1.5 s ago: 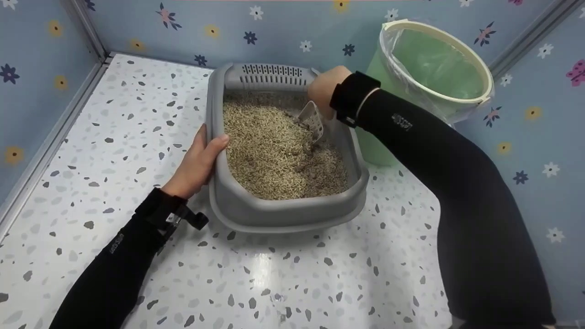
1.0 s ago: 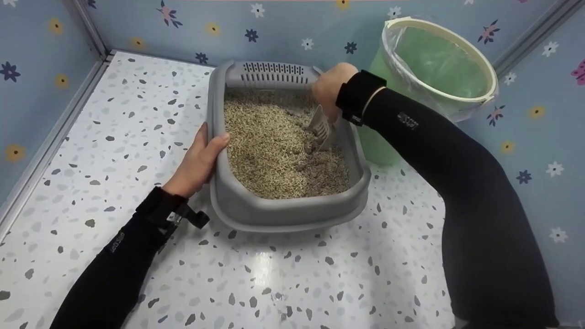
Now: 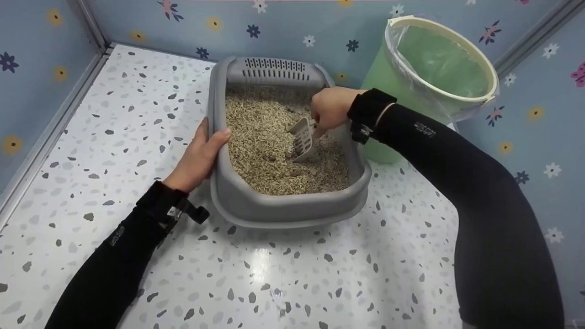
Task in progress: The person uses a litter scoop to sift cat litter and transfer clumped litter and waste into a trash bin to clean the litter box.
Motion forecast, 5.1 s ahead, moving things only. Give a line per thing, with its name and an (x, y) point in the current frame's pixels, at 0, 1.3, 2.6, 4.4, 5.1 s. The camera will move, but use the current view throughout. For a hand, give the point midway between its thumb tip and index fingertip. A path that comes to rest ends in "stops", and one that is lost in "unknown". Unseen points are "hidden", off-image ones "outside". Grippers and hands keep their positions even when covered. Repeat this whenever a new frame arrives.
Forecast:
beige slotted litter scoop: (303, 138) (262, 154) (288, 105) hidden (324, 109)
right hand: (315, 128) (273, 160) (306, 125) unknown

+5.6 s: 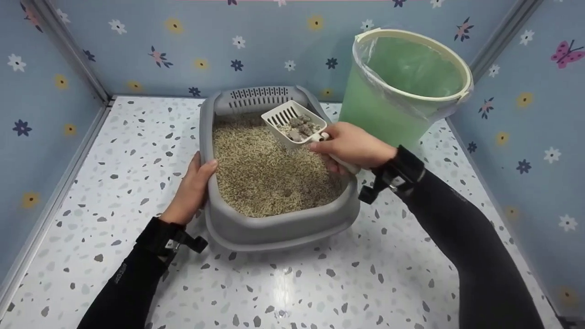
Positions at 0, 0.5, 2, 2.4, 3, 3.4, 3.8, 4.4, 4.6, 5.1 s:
beige slotted litter scoop: (298, 126) hidden hidden (295, 127) (312, 116) (354, 74) (391, 52) (400, 60) (401, 61) (405, 63)

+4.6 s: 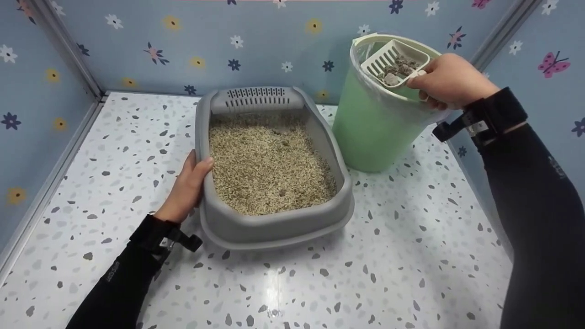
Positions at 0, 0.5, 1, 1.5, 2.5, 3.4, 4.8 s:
beige slotted litter scoop: (398, 66) (402, 68) (398, 58) (408, 48) (283, 112) (277, 119) (292, 131)
right hand: (403, 89) (424, 84) (425, 74) (436, 65) (310, 113) (287, 129) (302, 116)

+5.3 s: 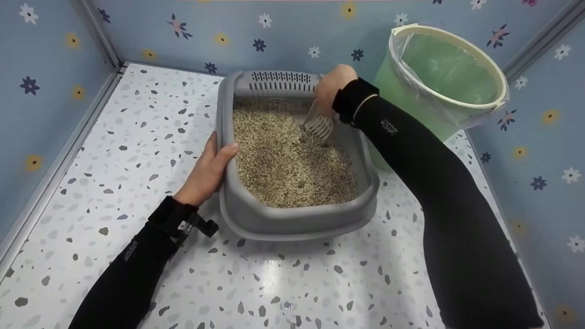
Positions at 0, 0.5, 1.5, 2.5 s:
beige slotted litter scoop: (318, 124) (311, 130) (268, 149) (269, 120)
right hand: (324, 99) (322, 112) (276, 145) (292, 125)

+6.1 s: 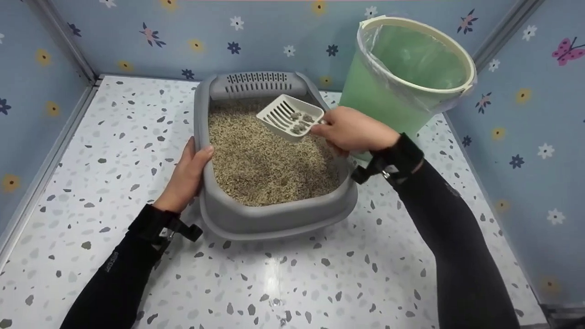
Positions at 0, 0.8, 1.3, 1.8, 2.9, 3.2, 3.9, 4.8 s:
beige slotted litter scoop: hidden (293, 119) (314, 92) (361, 49) (408, 51) (404, 49) (403, 17) (273, 119)

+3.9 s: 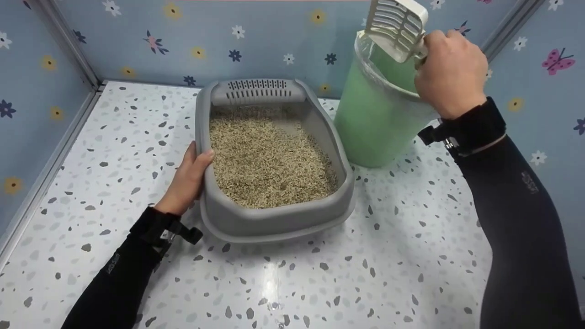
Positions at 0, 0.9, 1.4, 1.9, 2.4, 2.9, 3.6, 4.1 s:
beige slotted litter scoop: (398, 27) (273, 124) (260, 133) (257, 144) (268, 149) stops
gray plastic litter box: (273, 162) (273, 162) (273, 162) (273, 162) (273, 162) (273, 162) (274, 162) (257, 158)
left hand: (199, 138) (199, 137) (203, 138) (200, 137) (203, 138) (202, 139) (218, 161) (189, 148)
right hand: (422, 56) (294, 130) (278, 138) (275, 151) (292, 123) (324, 127) (322, 136) (314, 146)

